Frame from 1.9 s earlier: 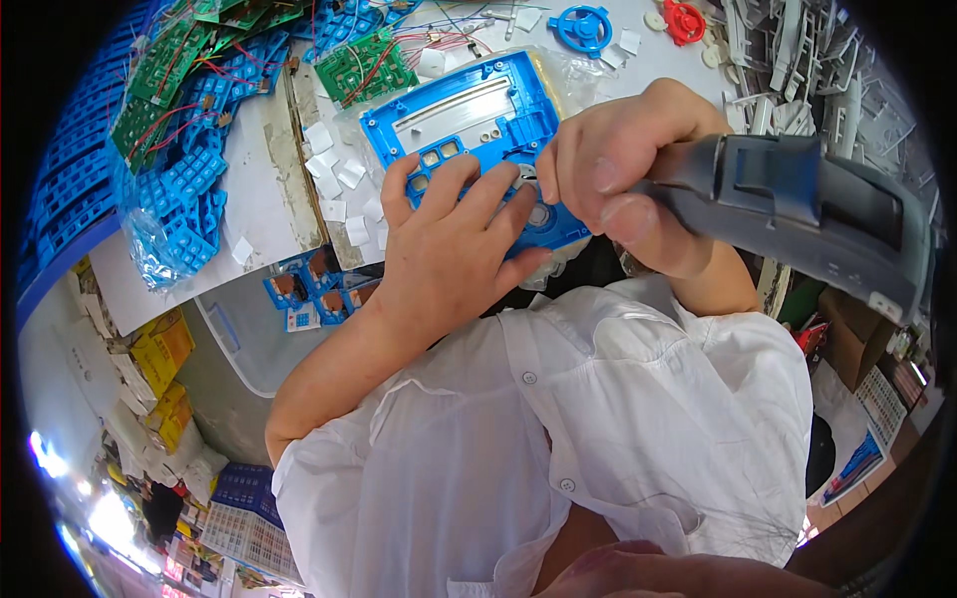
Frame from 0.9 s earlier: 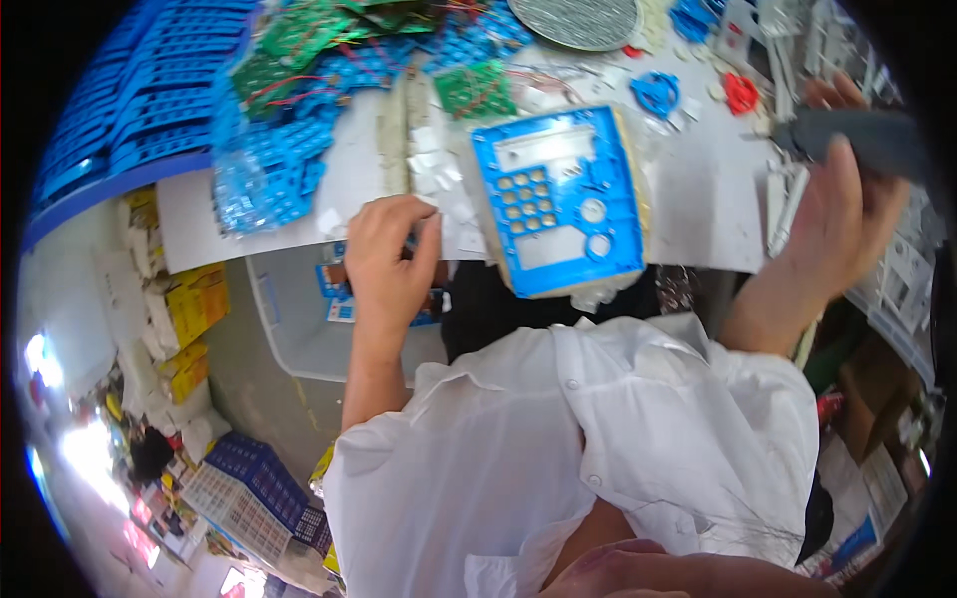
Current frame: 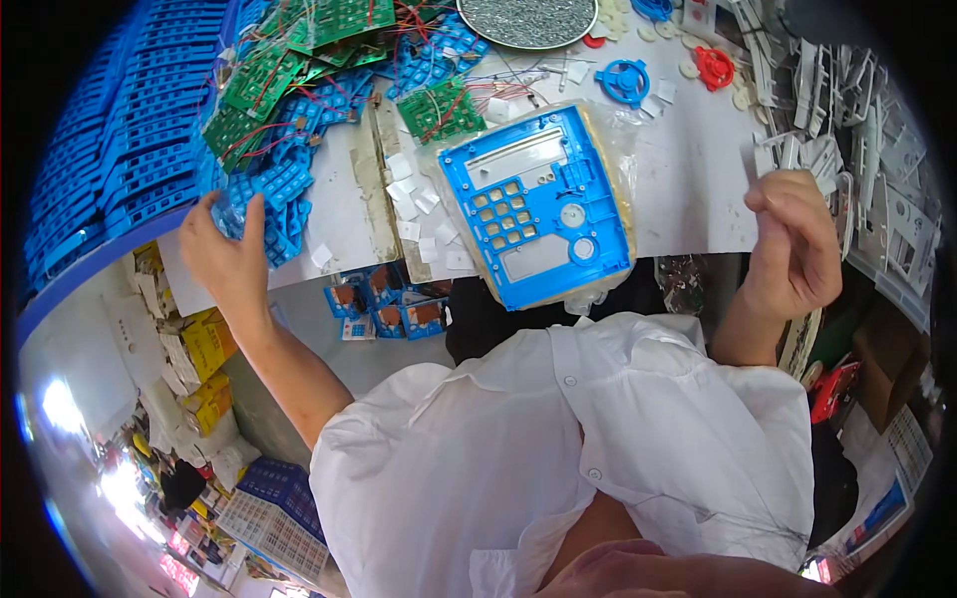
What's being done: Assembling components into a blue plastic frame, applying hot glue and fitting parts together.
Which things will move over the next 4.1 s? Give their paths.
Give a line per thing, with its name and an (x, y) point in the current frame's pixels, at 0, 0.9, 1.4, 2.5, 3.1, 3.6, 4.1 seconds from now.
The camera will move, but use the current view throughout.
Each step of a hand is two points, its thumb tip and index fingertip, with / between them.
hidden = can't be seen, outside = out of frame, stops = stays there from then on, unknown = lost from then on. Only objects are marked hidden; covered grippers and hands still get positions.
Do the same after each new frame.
blue button keypad: hidden hidden (285, 171) (491, 221) (498, 218) stops
left hand: (241, 198)/(210, 195) (293, 202)/(280, 184) (283, 189)/(273, 177) (488, 269)/(501, 253) (482, 275)/(491, 252) (479, 274)/(487, 230) (312, 65)/(274, 44)
right hand: (762, 206)/(767, 193) (710, 210)/(709, 199) (626, 229)/(608, 222) (515, 215)/(496, 190) (530, 318)/(491, 225) (547, 297)/(514, 212) (548, 294)/(528, 229)

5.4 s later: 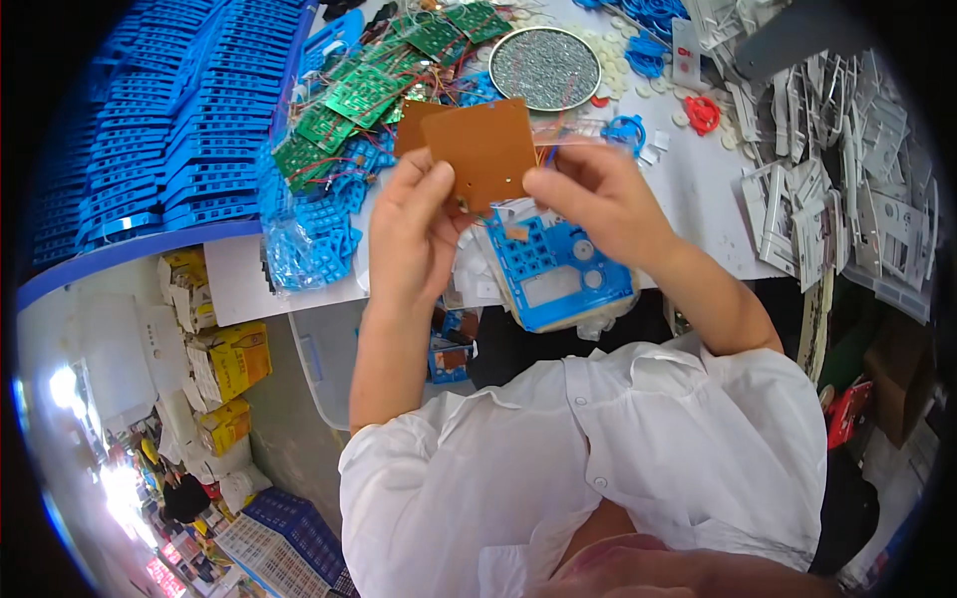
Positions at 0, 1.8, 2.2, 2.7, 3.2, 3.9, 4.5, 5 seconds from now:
brown-backed circuit board with wires: (480, 152) (465, 221) (518, 259) (609, 373) (539, 250) (541, 247) (532, 247) (529, 248)
copper foil tab with red wire: (517, 232) (523, 303) (541, 348) (545, 329) (547, 315) stops
left hand: (433, 161)/(450, 139) (446, 228)/(486, 197) (505, 271)/(542, 247) (595, 402)/(619, 379) (533, 350)/(532, 296) (507, 343)/(493, 292) (544, 325)/(535, 269) (543, 325)/(532, 271)
right hand: (526, 190)/(507, 169) (583, 236)/(562, 207) (603, 284)/(600, 265) (633, 387)/(618, 344) (547, 241)/(546, 226) (546, 233)/(546, 213) (570, 282)/(555, 241) (564, 306)/(553, 256)

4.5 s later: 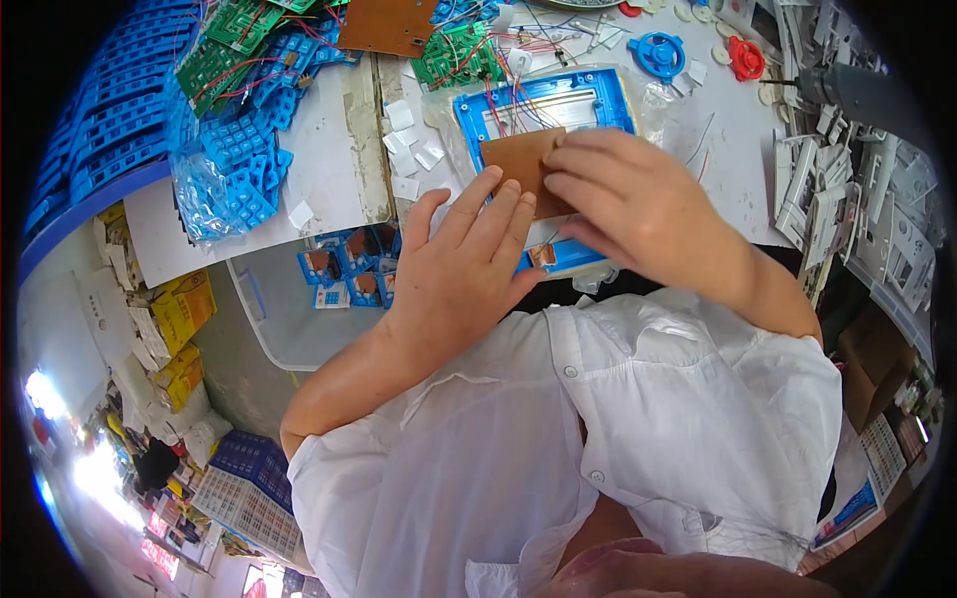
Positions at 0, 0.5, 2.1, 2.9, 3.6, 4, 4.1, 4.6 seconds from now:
dark gray electric screwdriver: (870, 97) (870, 97) (879, 127) (904, 276) (868, 280) (826, 235) (802, 228) (746, 273)
left hand: (532, 271)/(527, 202) (531, 273)/(521, 204) outside (576, 210)/(573, 206) (570, 226)/(565, 221) (503, 203)/(491, 201) (503, 205)/(487, 207) (515, 215)/(514, 205)
right hand: (573, 224)/(561, 171) (562, 253)/(553, 187) unknown

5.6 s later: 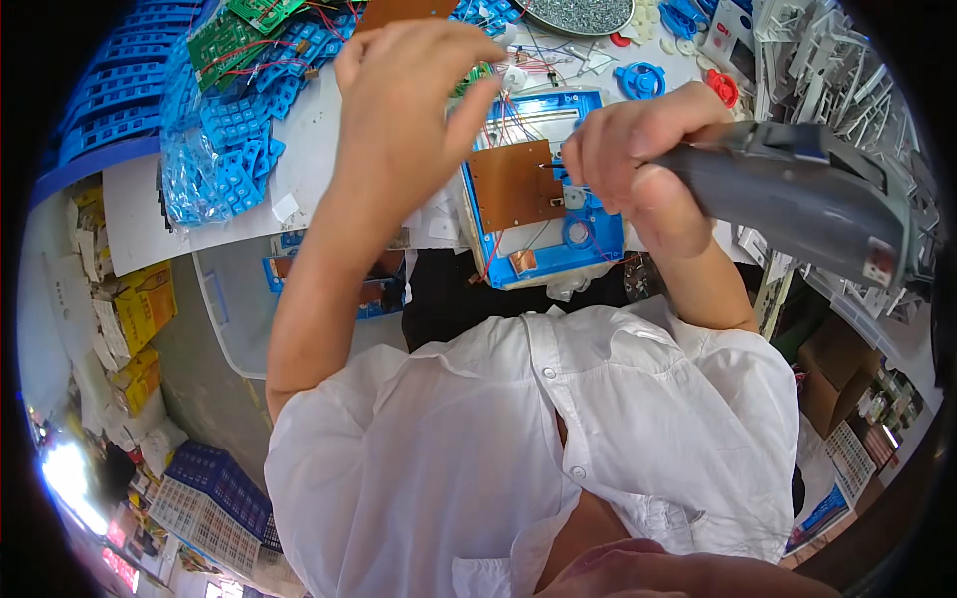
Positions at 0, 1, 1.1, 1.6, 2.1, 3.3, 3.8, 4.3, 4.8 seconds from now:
dark gray electric screwdriver: (778, 191) (836, 221) (833, 214) (806, 254) (785, 232) (791, 80) (862, 112) stops
copper foil tab with red wire: (523, 262) (523, 262) (523, 262) (523, 262) (523, 262) (523, 262) (528, 247) (524, 257) (523, 242)
left hand: (497, 91)/(504, 69) outside outside (527, 217)/(527, 213) (521, 224)/(501, 201) (497, 267)/(511, 257) (502, 250)/(514, 245) (516, 210)/(512, 198) (440, 222)/(437, 205)
right hand: (632, 190)/(637, 146) (766, 265)/(751, 169) (762, 264)/(744, 169) (738, 312)/(727, 213) (647, 258)/(634, 172) (729, 96)/(774, 43) (550, 237)/(532, 222) (537, 221)/(532, 191) (538, 260)/(512, 262)

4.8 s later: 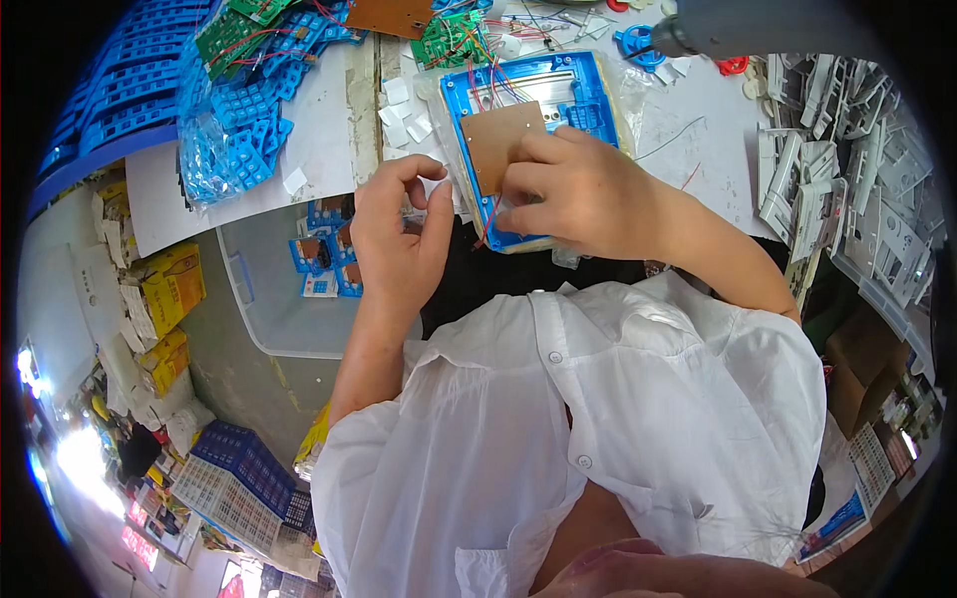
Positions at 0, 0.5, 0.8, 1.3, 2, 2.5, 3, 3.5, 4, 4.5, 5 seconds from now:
copper foil tab with red wire: (522, 204) (520, 188) (533, 176) (532, 181) (524, 193) (519, 198) (518, 196) (518, 199) stops
white backing paper square: hidden hidden hidden hidden (521, 194) (510, 199) (512, 198) (508, 200) (504, 202) (503, 209) (500, 209)
left hand: (439, 188)/(434, 170) (502, 213)/(490, 189) (520, 201)/(515, 192) (513, 194)/(519, 189) (504, 179)/(508, 166) (520, 209)/(512, 181) (507, 211)/(506, 194) (508, 211)/(500, 208) (506, 210)/(508, 185) (489, 222)/(489, 202) (491, 234)/(484, 213)
right hand: (541, 225)/(512, 225) (542, 182)/(540, 170) (550, 171)/(553, 159) (553, 193)/(548, 175) (545, 208)/(541, 194) (544, 214)/(538, 196) (550, 221)/(545, 208) (550, 225)/(541, 211) (562, 237)/(536, 198) (558, 256)/(530, 202) (563, 252)/(528, 202)

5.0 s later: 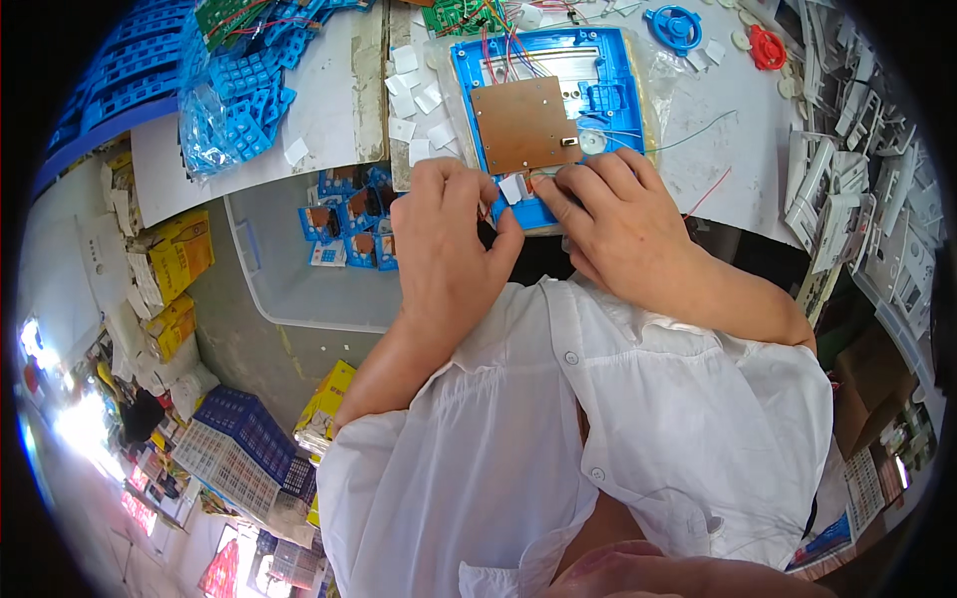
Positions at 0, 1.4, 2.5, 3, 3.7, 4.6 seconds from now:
white backing paper square: (511, 188) (367, 129) stops
left hand: (499, 215)/(493, 192) (475, 240)/(471, 242) (595, 210)/(591, 195) (574, 234)/(583, 203) (558, 227)/(568, 193) (567, 240)/(613, 211)
right hand: (576, 239)/(542, 183) (557, 248)/(515, 184) (620, 215)/(615, 186) (622, 229)/(623, 213) (629, 217)/(622, 198) (636, 212)/(624, 202)

